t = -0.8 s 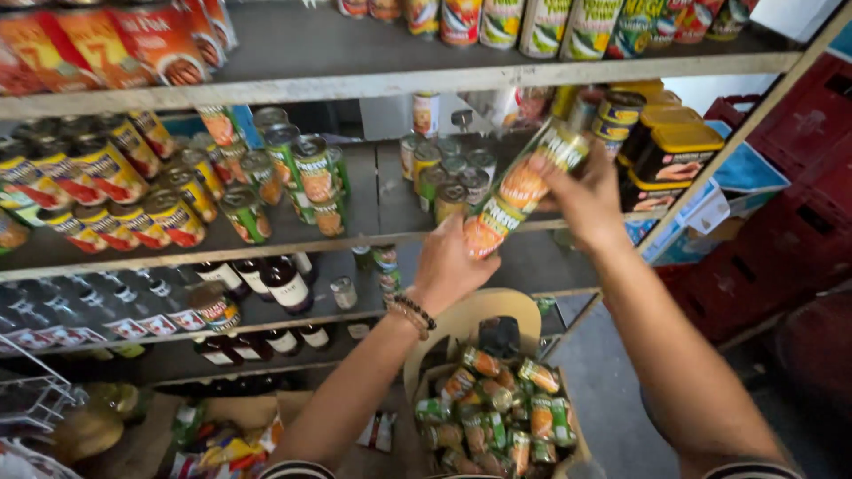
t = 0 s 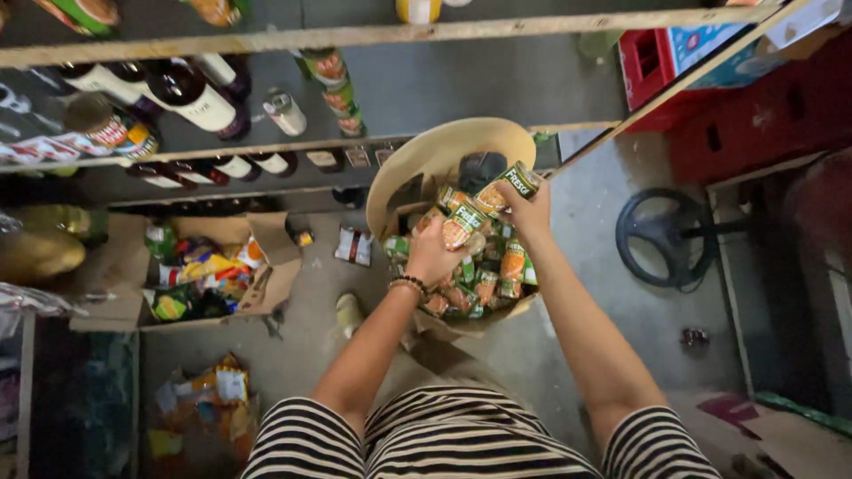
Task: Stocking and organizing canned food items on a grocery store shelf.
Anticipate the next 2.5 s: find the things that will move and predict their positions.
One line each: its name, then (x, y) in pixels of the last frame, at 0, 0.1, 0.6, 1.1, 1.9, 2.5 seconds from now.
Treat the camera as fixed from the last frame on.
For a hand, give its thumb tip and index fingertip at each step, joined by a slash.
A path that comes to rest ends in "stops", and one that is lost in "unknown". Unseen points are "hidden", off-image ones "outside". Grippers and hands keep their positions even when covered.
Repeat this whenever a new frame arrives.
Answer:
green and orange Fresca tuna can: (462, 225) (453, 234) (433, 247) (432, 246) (431, 242) hidden
green and orange Fresca tuna can: (507, 189) (511, 204) (515, 218) stops
green and orange Fresca tuna can: hidden hidden hidden (449, 298) (468, 276) (438, 259)
left hand: (472, 250)/(451, 229) (467, 252)/(446, 234) (453, 257)/(441, 265) (439, 245)/(443, 252) (435, 256)/(415, 240) (450, 291)/(421, 249)
right hand: (502, 186)/(522, 176) (504, 198)/(525, 194) (489, 262)/(517, 248) (439, 301)/(444, 285) (469, 277)/(465, 265) (457, 237)/(432, 239)

